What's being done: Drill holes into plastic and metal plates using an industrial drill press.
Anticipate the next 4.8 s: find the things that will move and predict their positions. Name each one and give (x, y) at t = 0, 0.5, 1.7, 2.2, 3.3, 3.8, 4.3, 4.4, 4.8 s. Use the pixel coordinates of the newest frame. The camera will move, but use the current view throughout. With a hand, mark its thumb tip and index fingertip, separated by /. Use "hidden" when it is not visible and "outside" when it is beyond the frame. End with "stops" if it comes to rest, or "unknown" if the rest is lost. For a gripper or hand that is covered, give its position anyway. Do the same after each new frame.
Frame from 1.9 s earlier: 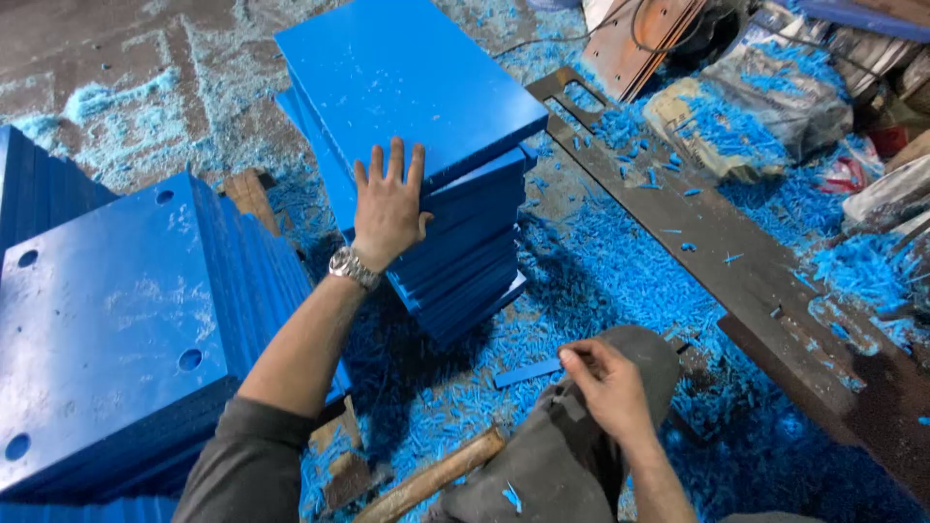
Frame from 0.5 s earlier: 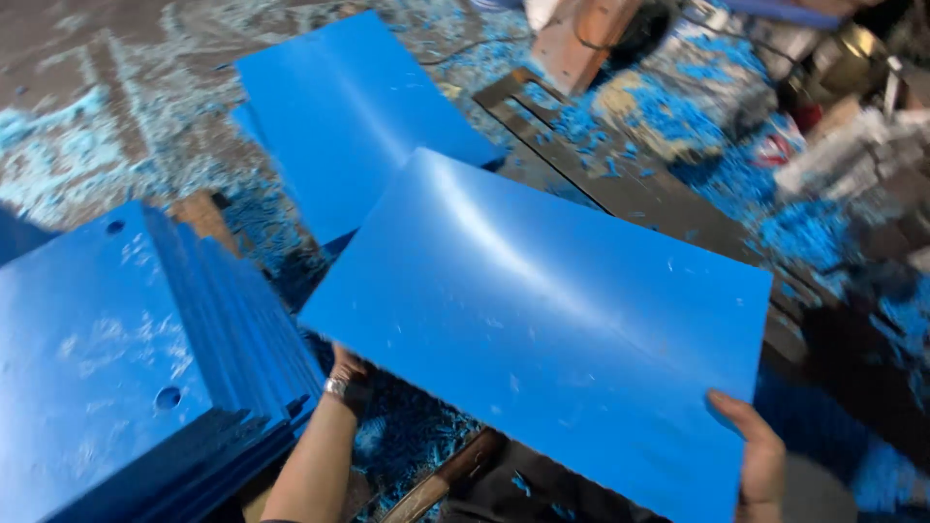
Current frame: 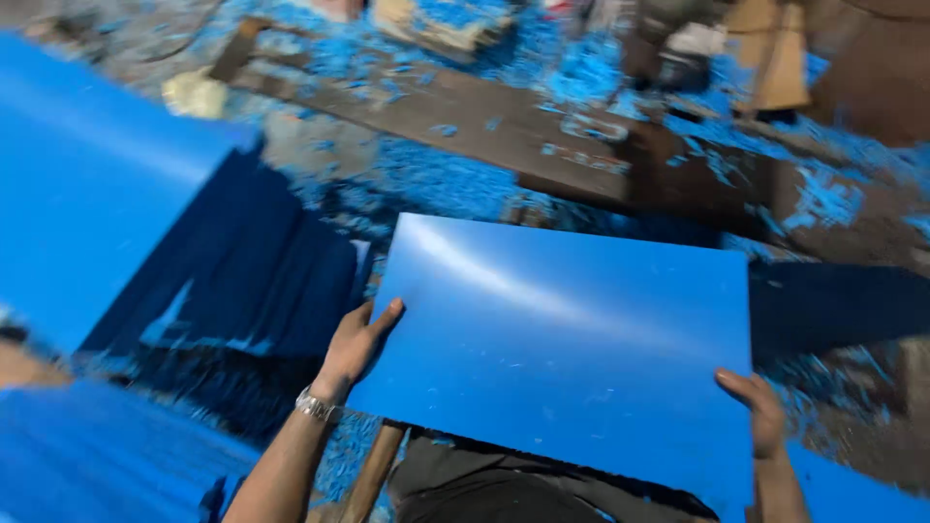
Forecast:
blue plastic plate: (559, 356) (547, 355) (695, 299) (606, 246) stops
metal template plate with holes: (836, 308) (836, 308) (850, 346) (924, 360) (629, 406) (575, 384) (562, 371) (561, 377) (556, 381)
left hand: (400, 306)/(396, 318) (420, 291)/(398, 299) (671, 339)/(661, 322) (912, 345)/(906, 313) (428, 329)/(421, 299) (394, 319)/(388, 312) (396, 315)/(395, 307) (401, 317)/(395, 311) (399, 327)/(393, 323)
right hand: (723, 396)/(718, 380) (775, 386)/(758, 415) outside/(926, 365) outside (537, 277)/(604, 283) (488, 280)/(518, 270) (769, 392)/(802, 365) (749, 436)/(764, 401) (735, 425)/(744, 393)

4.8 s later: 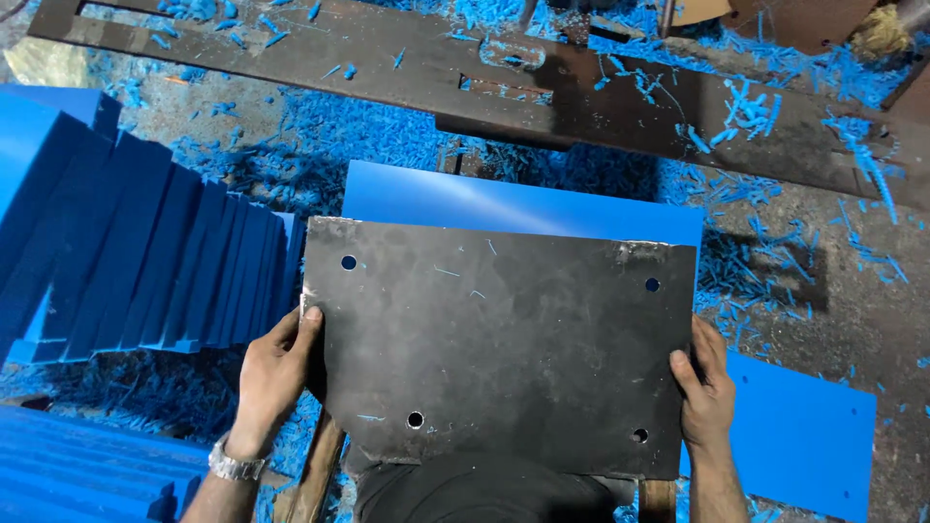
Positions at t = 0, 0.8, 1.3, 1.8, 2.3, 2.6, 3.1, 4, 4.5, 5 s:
blue plastic plate: (523, 208) (527, 222) (318, 395) (325, 396) (326, 397) (321, 399) (331, 391) (347, 345) (343, 359) (384, 353)
metal template plate with holes: (497, 346) (523, 357) (517, 317) (524, 319) (526, 319) (526, 324) (532, 310) (537, 254) (540, 267) (559, 266)
left hand: (315, 319)/(312, 311) (297, 284)/(318, 237) (292, 216)/(331, 180) (304, 224)/(339, 184) (329, 236)/(348, 183) (331, 239)/(357, 191) (363, 253)/(333, 200) (347, 203)/(332, 165) (343, 201)/(338, 155) (375, 235)/(364, 186)
right hand: (673, 358)/(681, 324) (710, 382)/(712, 309) (725, 341)/(720, 276) (741, 336)/(727, 269) (742, 356)/(723, 281) (737, 369)/(713, 293) (717, 336)/(740, 288) (719, 253)/(716, 214) (732, 277)/(728, 209) (778, 130)/(763, 117)

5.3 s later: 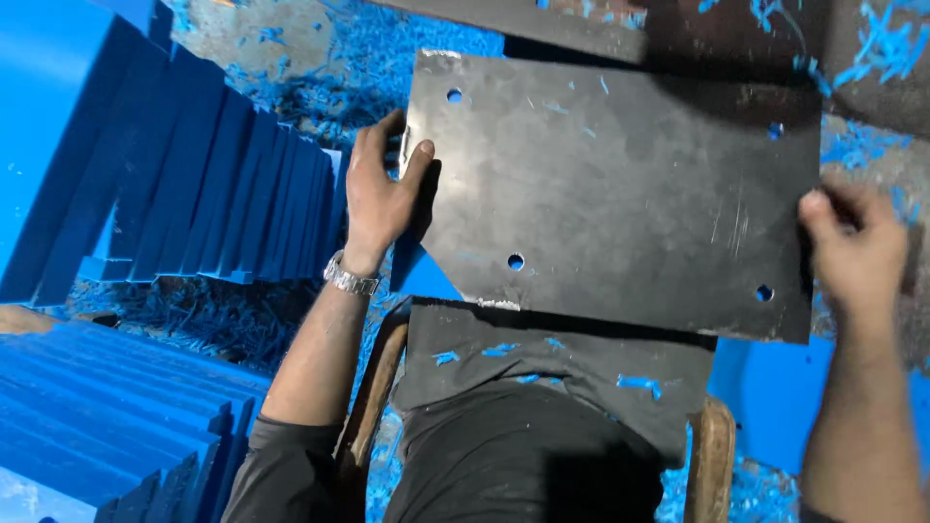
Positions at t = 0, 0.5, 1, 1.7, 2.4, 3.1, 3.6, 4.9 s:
blue plastic plate: (421, 276) (410, 290) (406, 290) (411, 290) (410, 304) (392, 299) (369, 331) (429, 298)
metal template plate with holes: (607, 193) (602, 220) (614, 230) (631, 223) (614, 227) (579, 228) (535, 241) (516, 125)
left hand: (426, 150)/(397, 116) (414, 155)/(396, 181) (409, 157)/(391, 163) (418, 156)/(401, 163) (416, 168)/(398, 172) (399, 127)/(393, 158) (342, 166)/(351, 197) (443, 116)/(409, 86)
right hand: (812, 207)/(832, 186) (800, 228)/(805, 262) (829, 246)/(829, 269) (845, 237)/(844, 270) (809, 241)/(823, 275) (794, 231)/(762, 260) (731, 299)/(701, 313) (678, 161)/(672, 202)

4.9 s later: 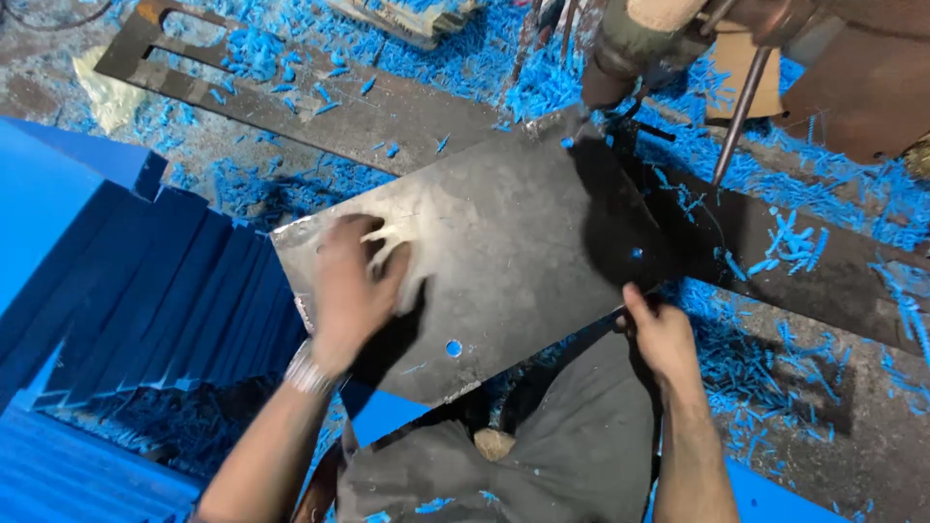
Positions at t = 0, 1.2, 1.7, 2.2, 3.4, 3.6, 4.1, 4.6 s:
blue plastic plate: (385, 415) (414, 393) (412, 395) (410, 398) stops
drill press feed handle: (745, 99) hidden hidden (821, 37) (769, 115) (765, 116) (758, 117) (754, 117)
left hand: (411, 250)/(383, 222) (576, 162)/(526, 105) stops

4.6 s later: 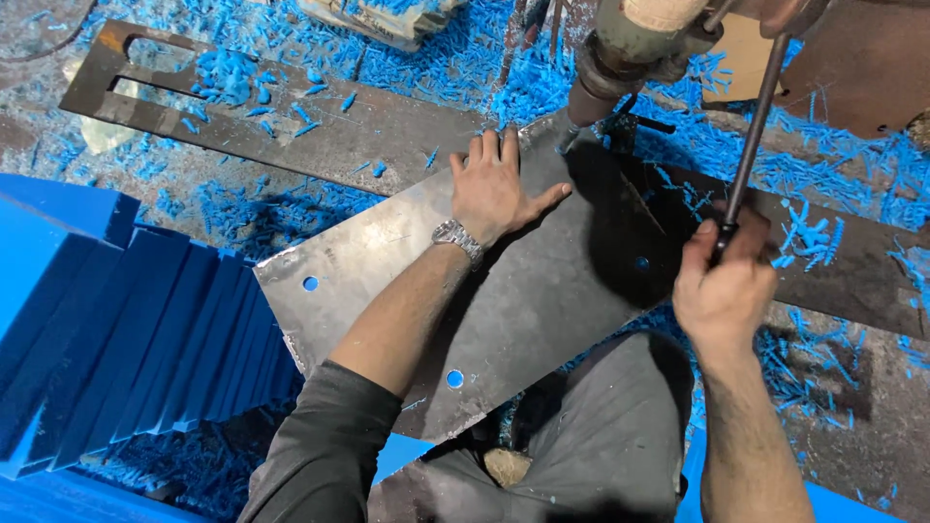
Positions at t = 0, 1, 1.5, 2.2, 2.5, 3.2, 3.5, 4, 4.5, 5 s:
drill press feed handle: (757, 128) (743, 125) (738, 118) (737, 103) (736, 97) (737, 84) (739, 76) (738, 69) (759, 48) (780, 56)
right hand: (709, 231)/(729, 205) (681, 220)/(709, 208) (675, 204)/(699, 197) (670, 177)/(690, 184) (665, 164)/(690, 171) (665, 136)/(702, 133) (669, 124)/(712, 118) (672, 111)/(717, 100) (683, 93)/(726, 78) (700, 85)/(703, 83)

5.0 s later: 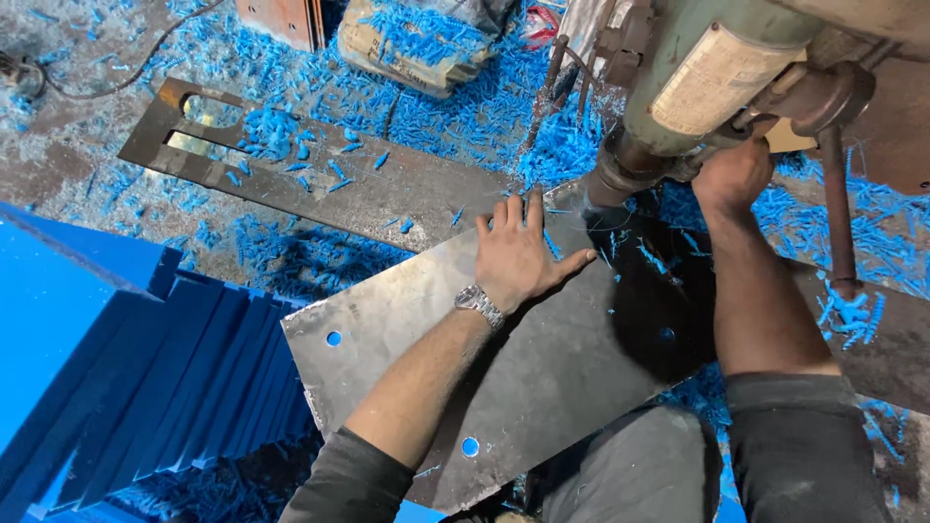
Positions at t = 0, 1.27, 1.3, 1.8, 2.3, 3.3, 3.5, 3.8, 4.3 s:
blue plastic plate: (417, 513) (412, 500) (412, 500) (421, 504) (429, 507) (315, 480) (343, 512) (285, 452) (261, 346)
metal template plate with holes: (497, 341) (492, 335) (492, 339) (495, 341) (498, 340) (483, 368) (501, 382) (497, 399) (461, 425)
drill press feed handle: (821, 123) (815, 128) (812, 133) (806, 137) (798, 132) (800, 170) stops
left hand: (593, 253)/(531, 187) (588, 255)/(531, 192) (586, 256)/(531, 193) (588, 258)/(532, 192) (594, 252)/(532, 191) (603, 365)/(580, 290) outside/(544, 469) outside/(411, 455) (281, 449)/(256, 421)
right hand: (734, 145)/(737, 143) (779, 97)/(761, 73) (780, 97)/(761, 72) (733, 100)/(727, 85) (692, 213)/(715, 223) (675, 414)/(708, 410) (696, 450)/(724, 443) outside outside/(636, 513)

